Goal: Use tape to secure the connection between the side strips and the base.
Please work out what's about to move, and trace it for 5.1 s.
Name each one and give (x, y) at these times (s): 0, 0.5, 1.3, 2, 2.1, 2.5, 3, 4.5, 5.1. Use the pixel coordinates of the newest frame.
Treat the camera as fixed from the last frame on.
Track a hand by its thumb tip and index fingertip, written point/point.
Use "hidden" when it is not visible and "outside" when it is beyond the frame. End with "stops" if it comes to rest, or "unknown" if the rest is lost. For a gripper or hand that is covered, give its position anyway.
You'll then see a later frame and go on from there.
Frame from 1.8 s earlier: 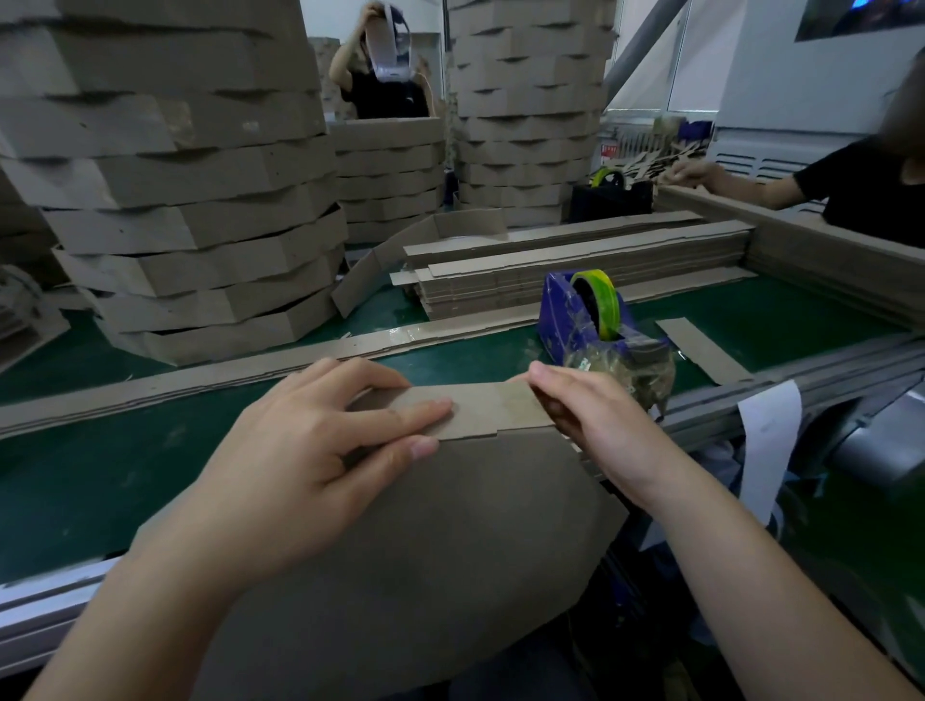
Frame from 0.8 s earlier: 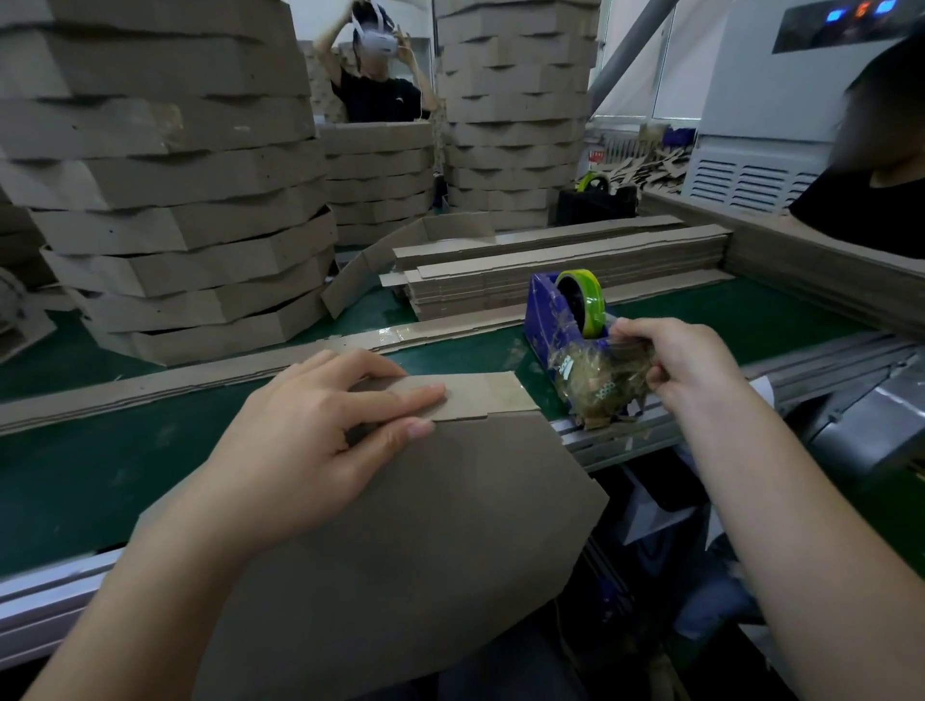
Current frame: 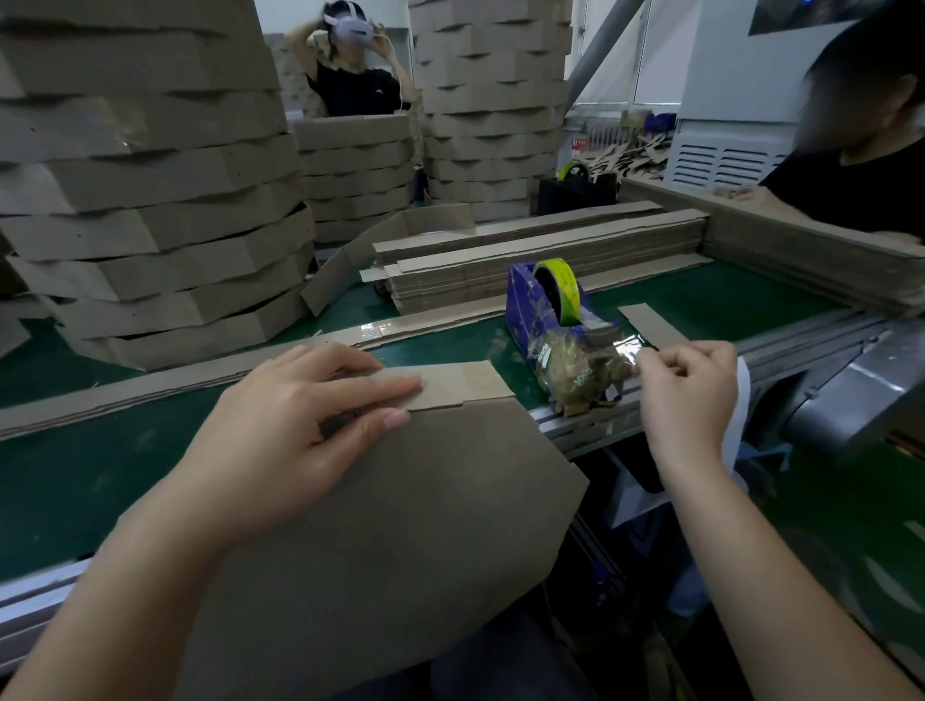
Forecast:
octagonal cardboard base with side strip: (364, 528) (373, 531) (370, 530) (365, 529) (365, 532) (352, 534) (342, 540) (357, 528) (357, 519)
piece of clear tape: (629, 348) (429, 406) (425, 416) (442, 424) (441, 428) hidden hidden hidden hidden
left hand: (398, 407)/(425, 378) (408, 411)/(419, 389) (403, 416)/(446, 397) (454, 405)/(419, 420) (460, 403)/(418, 418) (439, 427)/(411, 403) (493, 450)/(493, 373) (413, 440)/(428, 416) (430, 423)/(428, 422)
right hand: (642, 356)/(641, 376) (436, 408)/(434, 420) (431, 411)/(414, 444) (454, 423)/(426, 459) (455, 429)/(426, 467) (529, 364)/(512, 352) (472, 374)/(453, 399) (426, 392)/(422, 396) (525, 310)/(514, 310)

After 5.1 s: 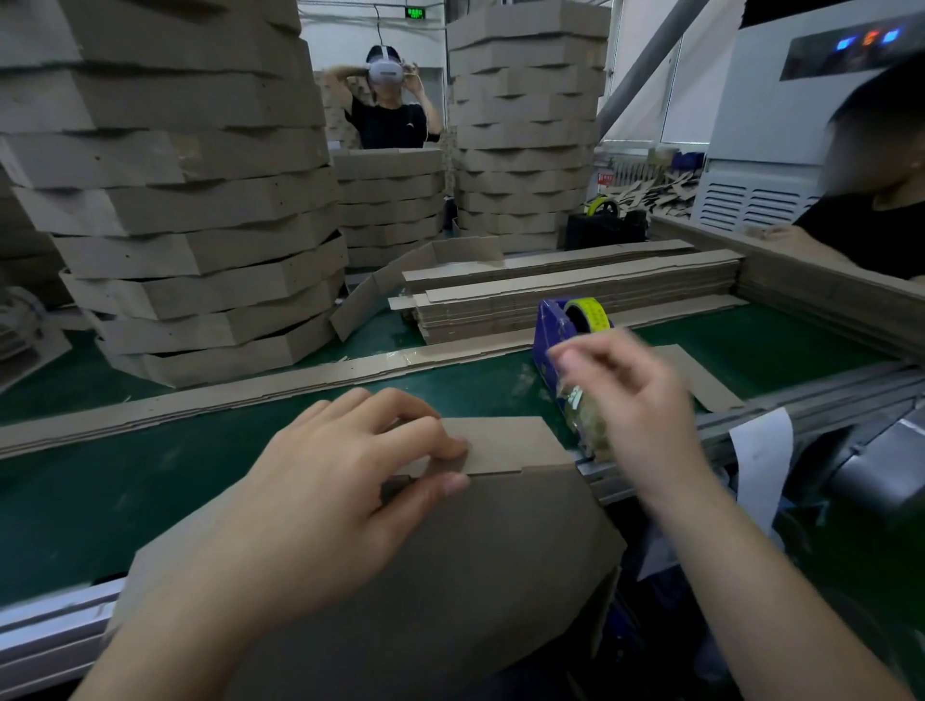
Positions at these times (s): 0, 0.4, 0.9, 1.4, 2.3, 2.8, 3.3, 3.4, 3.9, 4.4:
octagonal cardboard base with side strip: (383, 571) (380, 573) (381, 568) (377, 566) (375, 576) (375, 579) (365, 591) (365, 590) (362, 589) (346, 605)
piece of clear tape: hidden hidden (634, 346) (640, 385) (462, 463) (454, 475) (459, 470) (457, 471) hidden hidden
left hand: (465, 471)/(460, 467) (463, 476)/(461, 472) (463, 474)/(459, 472) (459, 464)/(455, 464) (442, 469)/(446, 458) (464, 428)/(444, 462) (484, 438)/(441, 455) (486, 445)/(441, 456) (449, 490)/(438, 446) (481, 521)/(486, 411)
right hand: (564, 353)/(551, 352) (633, 339)/(623, 364) (640, 352)/(636, 353) (646, 394)/(648, 408) (466, 460)/(456, 502) (459, 457)/(446, 511) (493, 464)/(436, 494) (492, 469)/(441, 500) (556, 413)/(535, 396) (511, 424)/(478, 398)

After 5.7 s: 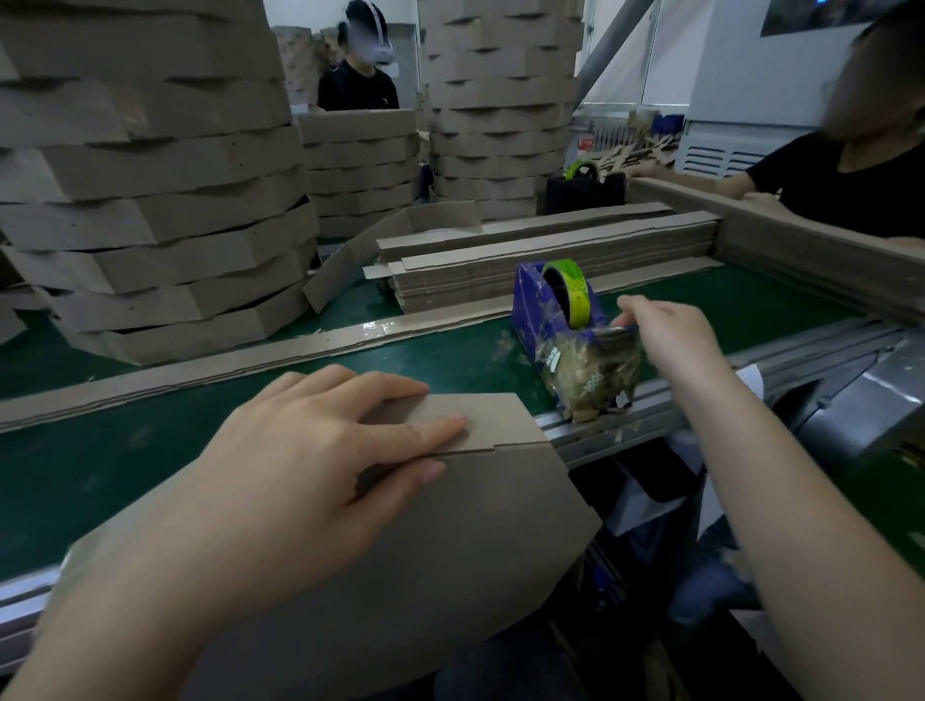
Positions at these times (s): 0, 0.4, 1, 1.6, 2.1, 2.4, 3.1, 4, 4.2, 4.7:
octagonal cardboard base with side strip: (354, 556) (354, 551) (345, 542) (346, 544) (351, 548) (356, 546) (358, 552) (335, 565) (329, 568) (301, 580)
piece of clear tape: hidden hidden hidden hidden (618, 342) (623, 386) (465, 429) (448, 455) (444, 475) hidden
left hand: (434, 460)/(463, 432) (431, 460)/(460, 430) (421, 456)/(450, 428) (425, 457)/(454, 434) (433, 457)/(461, 434) (440, 456)/(464, 435) (435, 453)/(446, 440) (465, 433)/(429, 438) (465, 439)/(427, 444) (393, 465)/(394, 440)
right hand: (619, 296)/(607, 327) (594, 310)/(616, 321) (566, 276)/(572, 284) (599, 315)/(599, 325) (633, 348)/(633, 358) (631, 380)/(641, 407) (474, 450)/(448, 480) (439, 473)/(423, 492) (454, 463)/(432, 495) (510, 391)/(493, 387)

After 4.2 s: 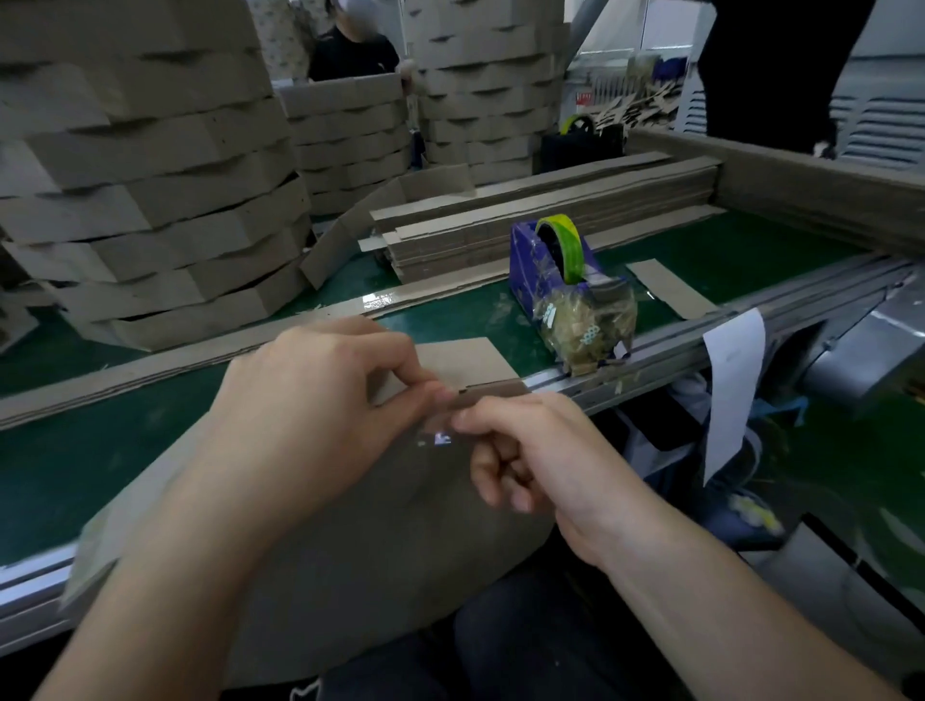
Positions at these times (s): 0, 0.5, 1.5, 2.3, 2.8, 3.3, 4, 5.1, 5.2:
octagonal cardboard base with side strip: (335, 513) (309, 523) (322, 509) (386, 490) (361, 488) (362, 490) (388, 468) stops
piece of clear tape: hidden hidden hidden hidden hidden hidden hidden (589, 301) (534, 324)
left hand: (456, 387)/(421, 396) (388, 414)/(389, 394) (312, 447)/(316, 370) unknown
right hand: (450, 413)/(429, 442) (503, 344)/(486, 342) (505, 349)/(501, 368) (474, 344)/(455, 333) (431, 355)/(417, 341) (435, 352)/(416, 346) (595, 255)/(591, 280) (579, 312)/(581, 322) (532, 336)/(523, 345)

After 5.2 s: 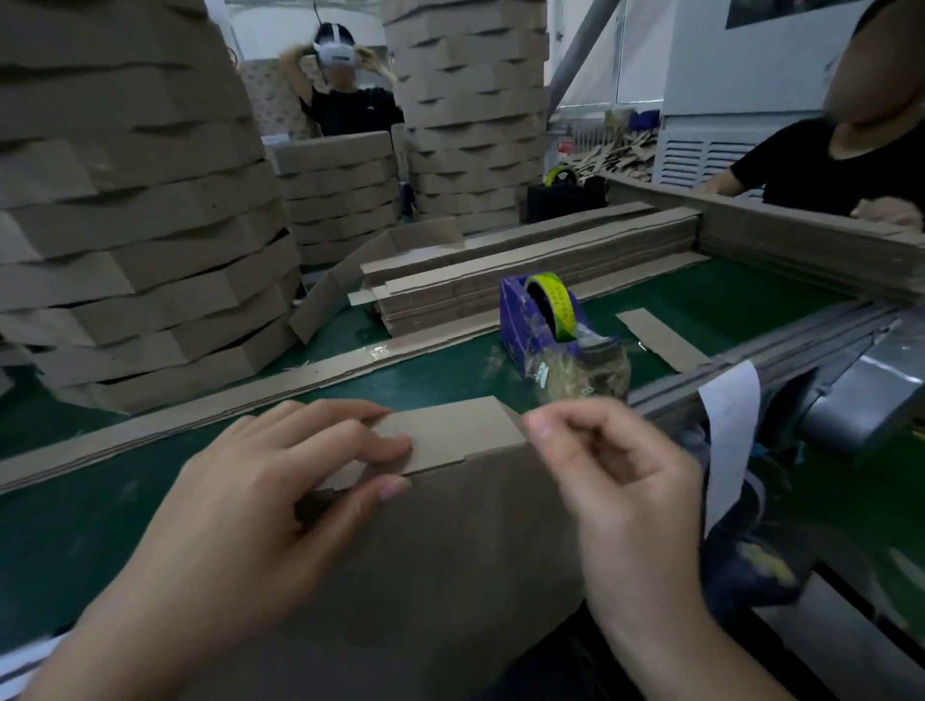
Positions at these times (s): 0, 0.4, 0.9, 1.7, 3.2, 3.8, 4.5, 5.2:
octagonal cardboard base with side strip: (369, 571) (363, 582) (368, 587) (353, 581) (355, 584) (350, 577) (345, 577) (341, 586)
piece of clear tape: (526, 411) (420, 464) (424, 479) hidden hidden hidden hidden hidden
piece of clear tape: hidden hidden hidden hidden hidden hidden (594, 320) (540, 434)
left hand: (396, 478)/(406, 462) (389, 486)/(406, 463) (385, 494)/(432, 456) (417, 485)/(396, 463) (431, 480)/(462, 457) (421, 492)/(444, 455) (423, 479)/(447, 450) (426, 475)/(437, 450)
right hand: (524, 425)/(515, 431) (427, 465)/(414, 495) (419, 475)/(409, 520) (496, 449)/(483, 493) (498, 406)/(479, 430) (604, 302)/(593, 312) (600, 331)/(601, 337) (542, 442)/(537, 452)

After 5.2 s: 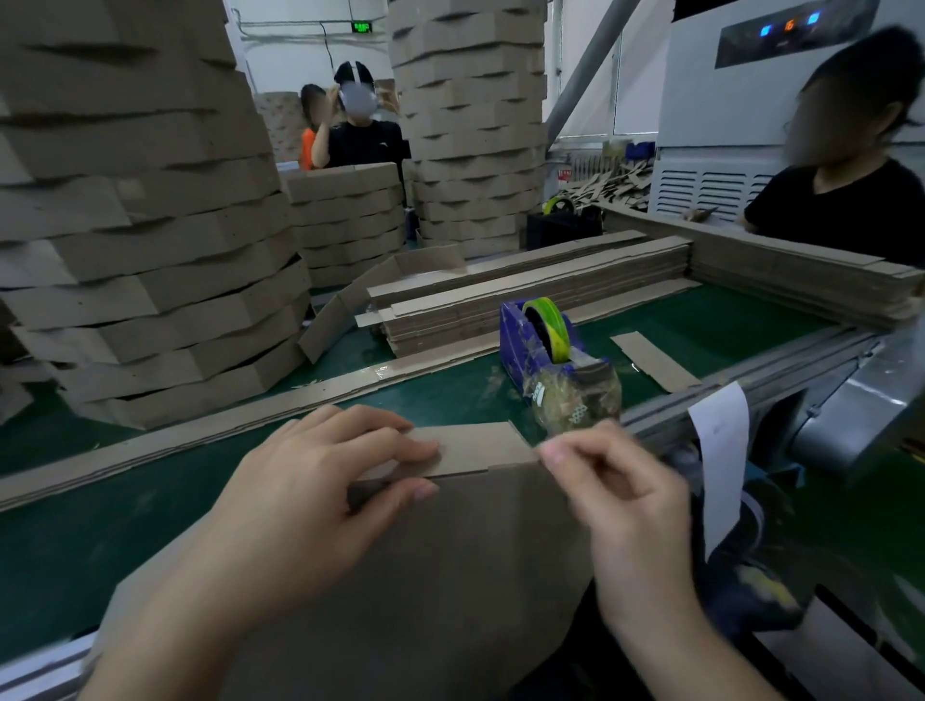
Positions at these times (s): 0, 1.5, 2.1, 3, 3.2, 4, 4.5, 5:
octagonal cardboard base with side strip: (354, 581) (344, 582) (355, 581) (352, 592) (344, 622) (305, 648) (299, 647) (300, 642)
piece of clear tape: (535, 445) (437, 482) hidden hidden hidden hidden hidden hidden
piece of clear tape: hidden hidden hidden (607, 401) (624, 401) (456, 441) (427, 449) (432, 443)
left hand: (432, 481)/(441, 460) (463, 482)/(426, 483) (415, 572)/(450, 469) (429, 531)/(460, 438) (427, 513)/(464, 409) (433, 479)/(385, 448) (421, 481)/(371, 454) (408, 489)/(426, 441)
right hand: (536, 452)/(532, 462) (468, 534)/(451, 570) (591, 339)/(579, 360) (614, 399)/(624, 421) (629, 401)/(631, 415) (457, 428)/(470, 453) (435, 438)/(450, 460) (436, 437)/(455, 461)

